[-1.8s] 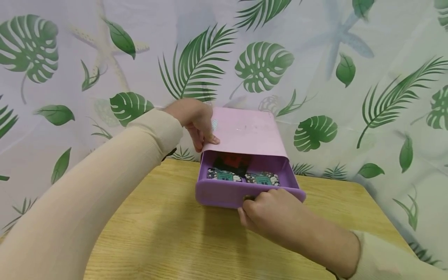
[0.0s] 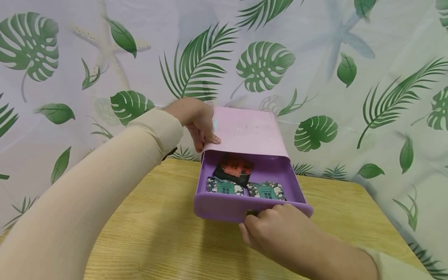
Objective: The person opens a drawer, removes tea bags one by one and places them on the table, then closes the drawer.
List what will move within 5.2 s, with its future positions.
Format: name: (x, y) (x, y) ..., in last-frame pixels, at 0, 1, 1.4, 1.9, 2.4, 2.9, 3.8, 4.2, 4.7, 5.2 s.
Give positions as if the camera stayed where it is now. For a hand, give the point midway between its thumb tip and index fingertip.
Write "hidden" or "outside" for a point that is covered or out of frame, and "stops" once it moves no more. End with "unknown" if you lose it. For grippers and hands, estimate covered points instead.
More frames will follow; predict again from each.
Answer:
teal and black tea bag: (266, 191) (266, 191) (266, 191) (266, 191) (266, 191) (266, 198) (266, 191) (271, 189) (274, 186) (272, 177)
right hand: (254, 224) (251, 234) (249, 238) (256, 222) (268, 182) (265, 188) (266, 189) (269, 176) (275, 175) (273, 160)

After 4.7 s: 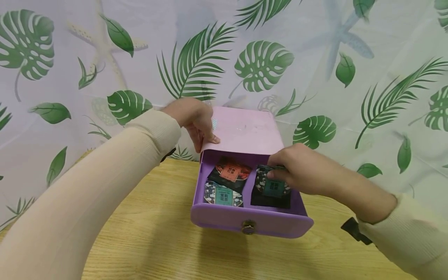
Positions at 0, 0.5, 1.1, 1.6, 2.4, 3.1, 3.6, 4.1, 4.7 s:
teal and black tea bag: (272, 187) (271, 178) (277, 175) (287, 155) (305, 136) (309, 138) (311, 156) (311, 179) (310, 192)
right hand: (274, 175) (272, 161) (282, 158) (300, 139) (319, 123) (324, 126) (315, 143) (309, 165) (305, 178)

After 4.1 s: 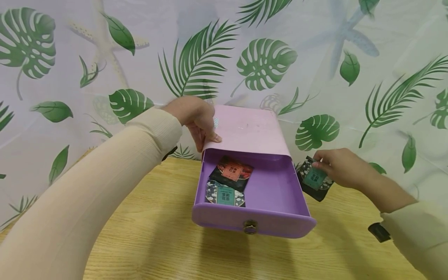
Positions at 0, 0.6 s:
teal and black tea bag: (314, 179) (313, 192)
right hand: (312, 164) (308, 178)

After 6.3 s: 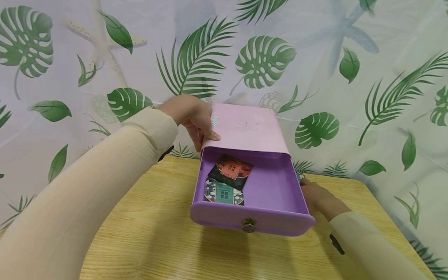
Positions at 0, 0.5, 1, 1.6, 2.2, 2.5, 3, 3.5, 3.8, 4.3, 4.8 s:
red and black tea bag: (232, 170) (232, 170) (232, 170) (232, 170) (232, 170) (232, 170) (229, 173) (234, 178) (242, 178) (243, 176) (261, 156)

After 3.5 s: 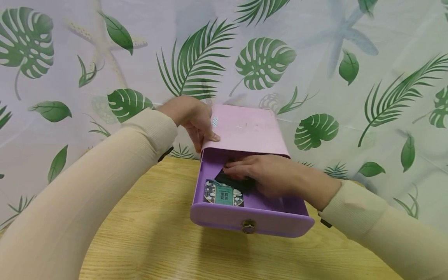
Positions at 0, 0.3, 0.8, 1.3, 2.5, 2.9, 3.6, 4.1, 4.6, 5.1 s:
red and black tea bag: (234, 179) (241, 179) (243, 177) (261, 157) (290, 136) (306, 135) (316, 142) (328, 164) (331, 183) (325, 194)
right hand: (246, 172) (248, 173) (251, 172) (261, 158) (293, 128) (307, 130) (322, 139) (332, 158) (334, 175) (332, 191)

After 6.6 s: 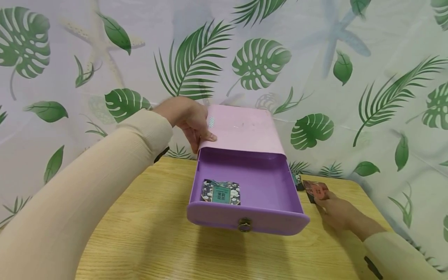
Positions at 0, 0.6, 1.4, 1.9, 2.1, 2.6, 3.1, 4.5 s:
red and black tea bag: (317, 191) (314, 185) stops
teal and black tea bag: (221, 193) (221, 193) (221, 193) (221, 193) (221, 193) (221, 193) (221, 193) (231, 193)
right hand: (316, 199) (312, 192) (314, 187) (319, 166) (315, 152) (284, 152) (244, 186) (236, 190)

